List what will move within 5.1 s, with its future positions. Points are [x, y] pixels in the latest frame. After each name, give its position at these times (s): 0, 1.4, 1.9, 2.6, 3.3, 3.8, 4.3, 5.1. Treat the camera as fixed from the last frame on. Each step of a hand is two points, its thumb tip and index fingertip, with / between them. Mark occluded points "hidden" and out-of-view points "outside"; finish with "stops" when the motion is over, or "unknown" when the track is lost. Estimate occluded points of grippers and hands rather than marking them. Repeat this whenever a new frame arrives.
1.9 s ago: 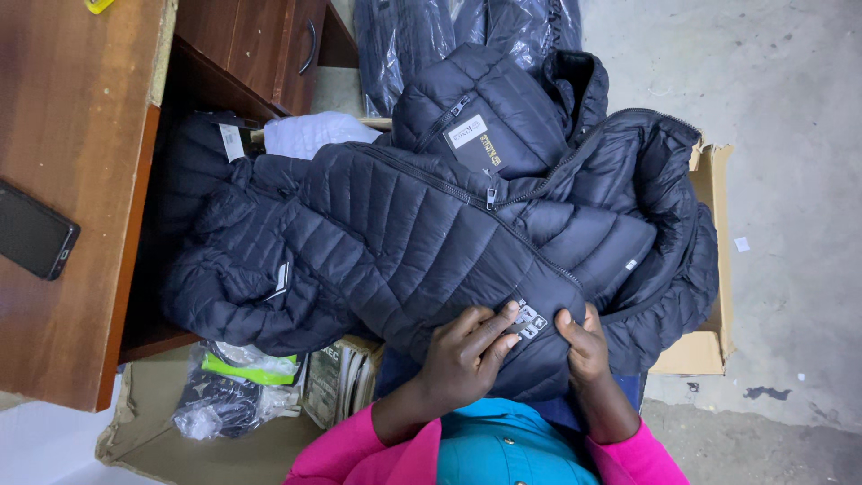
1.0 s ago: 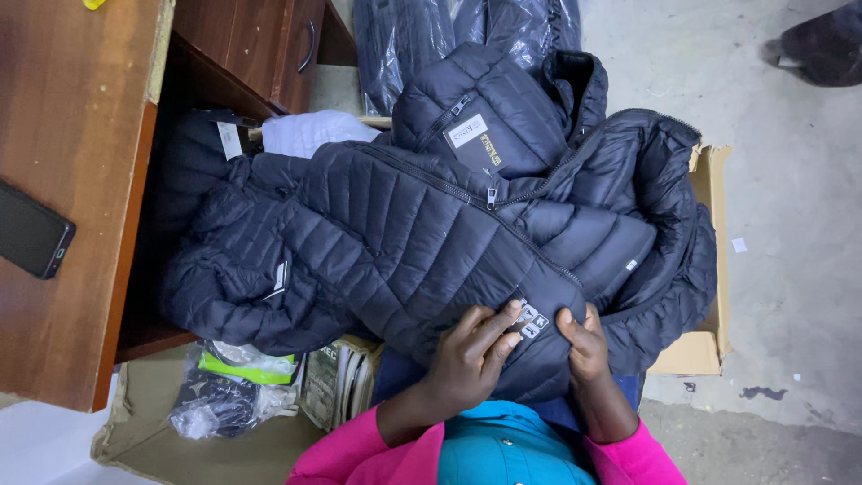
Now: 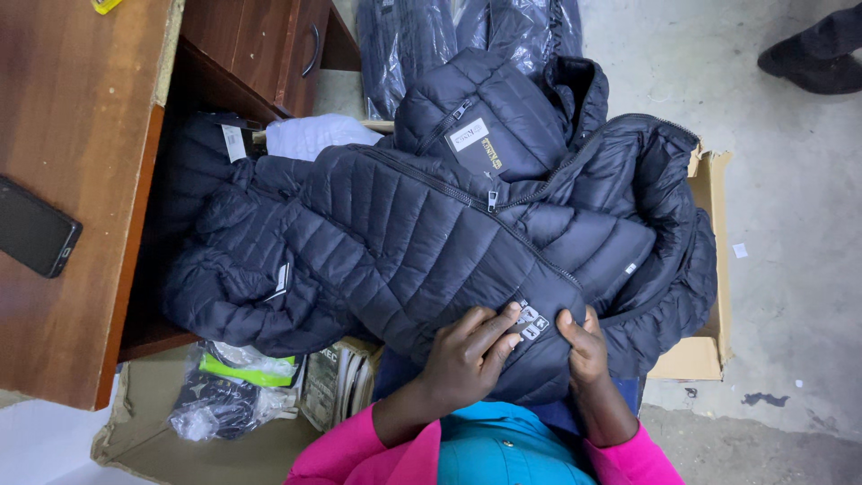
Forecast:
left hand: [516, 346]/[519, 315] [517, 345]/[520, 315] [515, 343]/[518, 310] [518, 343]/[524, 315] [520, 342]/[523, 313] [520, 335]/[530, 316] [520, 336]/[528, 313] [535, 340]/[543, 316]

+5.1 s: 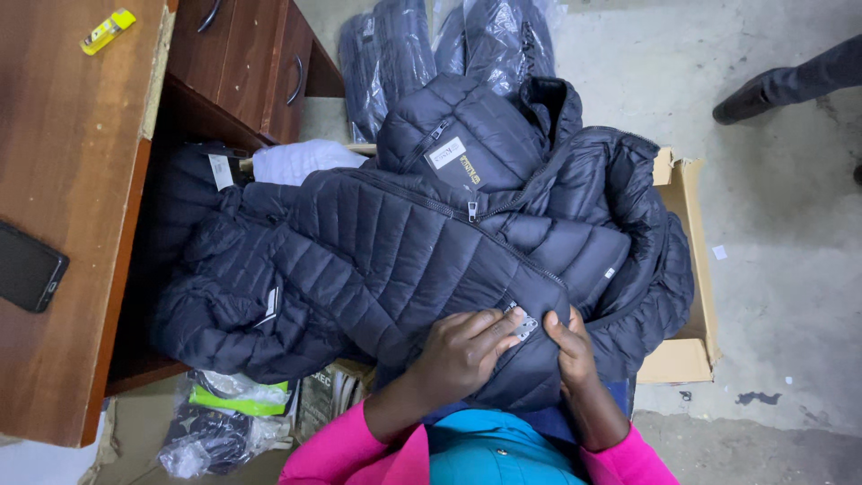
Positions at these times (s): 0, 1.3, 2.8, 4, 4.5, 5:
navy puffer jacket: [436, 269] [438, 268] [440, 270] [438, 273] [437, 270] [407, 264]
pink thread snips: hidden hidden [477, 337] [478, 334] [458, 339] [491, 322]
left hand: [520, 346]/[525, 322] [485, 464]/[524, 472] [481, 352]/[487, 335] [479, 345]/[483, 338] [487, 369]/[488, 329] [483, 317]/[503, 289]
right hand: [551, 324]/[539, 307] [557, 311]/[549, 299] [560, 313]/[543, 301] [555, 318]/[539, 306] [553, 314]/[539, 303] [518, 380]/[534, 369]

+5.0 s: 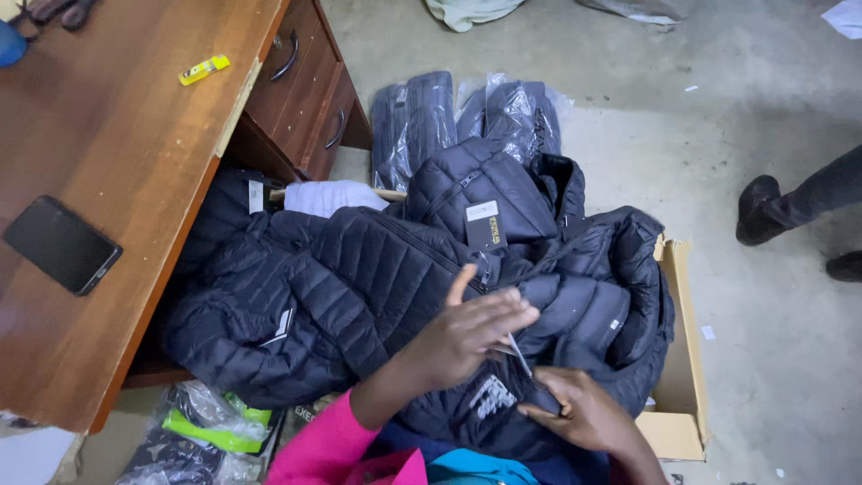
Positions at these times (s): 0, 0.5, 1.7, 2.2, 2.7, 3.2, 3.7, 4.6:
navy puffer jacket: [431, 294] [439, 312] [435, 301] [435, 308] [436, 306] [441, 300] [439, 294] [437, 303]
pink thread snips: [512, 346] [497, 394] [464, 323] [492, 390] [467, 349] [473, 351] [503, 379] [509, 353]
white embroidery backing sheet: hidden [550, 329] [528, 353] [541, 355] [518, 355] [531, 372] [544, 367] [539, 410]
left hand: [505, 340]/[525, 318] [506, 375]/[507, 360] [469, 324]/[479, 323] [503, 382]/[505, 383] [481, 352]/[478, 361] [493, 357]/[492, 357] [510, 357]/[503, 357] [519, 371]/[504, 363]
right hand: [524, 414]/[540, 405] [574, 364]/[574, 357] [536, 398]/[535, 399] [554, 386]/[589, 355] [548, 362]/[581, 349] [489, 339]/[487, 342] [515, 293]/[519, 309] [515, 380]/[520, 382]

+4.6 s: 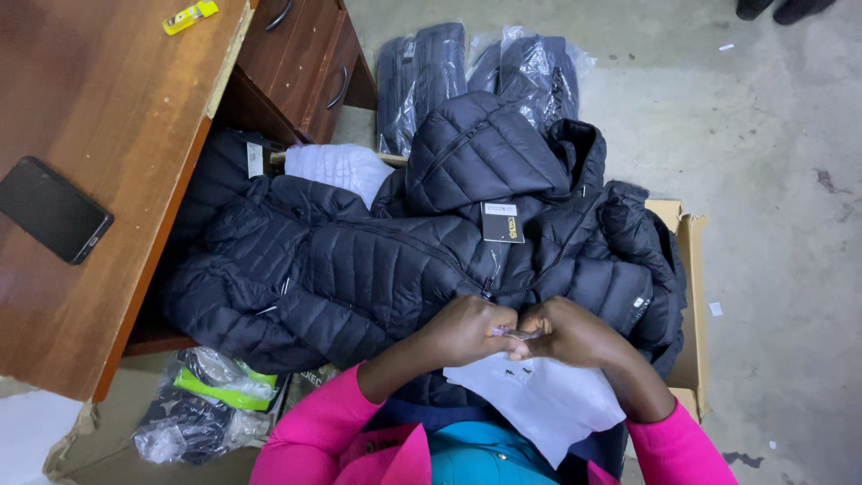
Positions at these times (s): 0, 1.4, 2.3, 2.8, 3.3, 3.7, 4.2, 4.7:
pink thread snips: [513, 334] [495, 352] [426, 344] [315, 308] [465, 360] [471, 349] [484, 354] [356, 288]
white embroidery backing sheet: [541, 392] [542, 407] [518, 356] [465, 357] [507, 377] [506, 384] [506, 391] [459, 359]
left hand: [523, 354]/[507, 344] [508, 378]/[490, 368] [459, 348]/[446, 363] [361, 326]/[377, 323] [477, 373]/[460, 379] [491, 363]/[495, 357] [501, 373]/[484, 370] [396, 308]/[395, 307]
right hand: [519, 360]/[523, 362] [498, 396]/[522, 380] [549, 313]/[552, 310] [514, 314]/[537, 332] [527, 325]/[537, 351] [521, 330]/[534, 355] [512, 335]/[512, 348] [495, 356]/[504, 353]

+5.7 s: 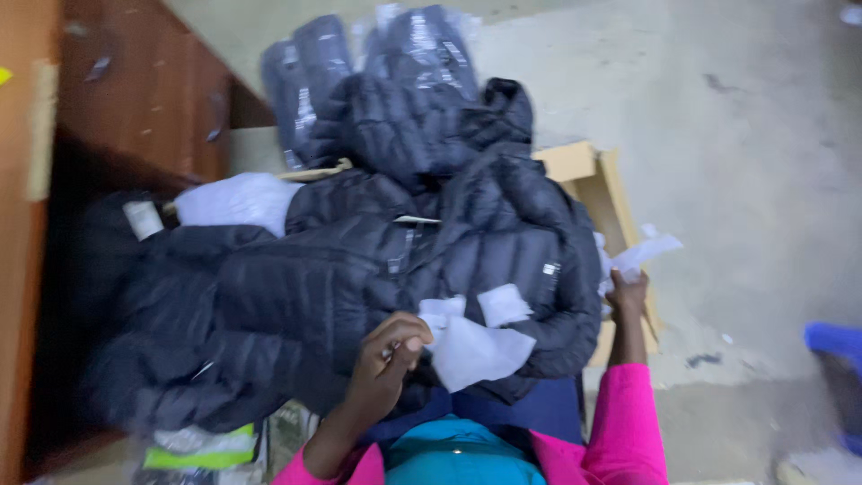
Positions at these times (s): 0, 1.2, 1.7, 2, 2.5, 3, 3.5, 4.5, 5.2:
navy puffer jacket: [370, 290] [351, 303] [347, 307] [345, 310] [350, 307] [354, 299] [358, 302] [354, 307] [369, 312]
pink thread snips: [391, 350] [361, 361] [375, 432] [360, 410] [338, 377] [414, 380] [395, 352] [408, 412] outside
white embroidery backing sheet: [474, 344] [459, 342] [459, 342] [427, 351] [418, 351] [418, 338] [430, 350] [400, 346] [454, 357]
left hand: [421, 351]/[437, 348] [419, 350]/[419, 358] [421, 414]/[422, 408] [418, 410]/[412, 410] [384, 352]/[381, 346] [441, 386]/[428, 367] [418, 361]/[432, 358] [436, 380]/[427, 380] outside
right hand: [611, 264]/[634, 265] [527, 322]/[505, 336] [508, 322]/[497, 311] [436, 378]/[417, 364] [445, 365]/[441, 345] [443, 354]/[433, 334] [455, 359]/[437, 344] [431, 364]/[432, 370] [464, 358]/[457, 348]

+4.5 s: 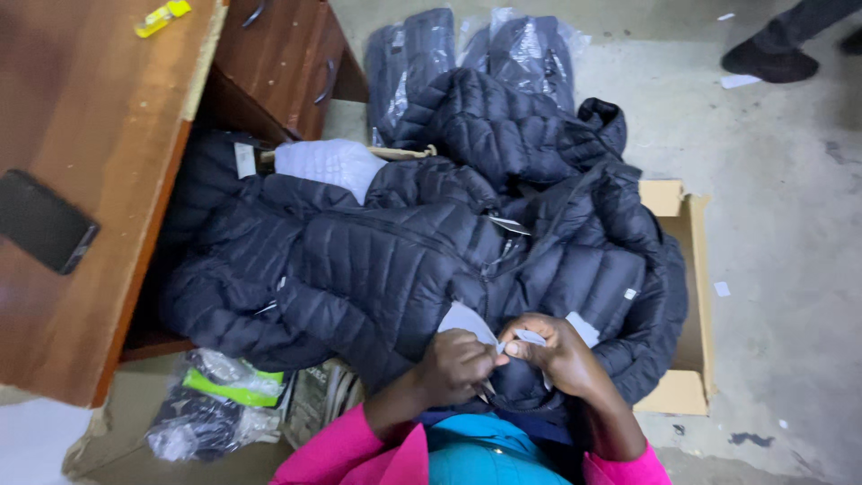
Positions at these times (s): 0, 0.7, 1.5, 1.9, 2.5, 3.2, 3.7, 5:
pink thread snips: [482, 389] [63, 266] [87, 285] stops
white embroidery backing sheet: [477, 329] [516, 355] [523, 369] [513, 386] [527, 393] [542, 358] [528, 327] [567, 339]
left hand: [506, 370]/[497, 367] [92, 277]/[44, 266] [506, 355]/[507, 351] [520, 369]/[504, 368] [526, 372]/[511, 367] [535, 328]/[517, 320] [508, 363]/[502, 358] [500, 348]/[499, 330]
right hand: [505, 353]/[502, 360] [527, 359]/[521, 347] [534, 359]/[518, 345] [522, 369]/[516, 372] [533, 367]/[516, 363] [554, 460]/[545, 450] [503, 372]/[522, 377] [522, 372]/[539, 328]

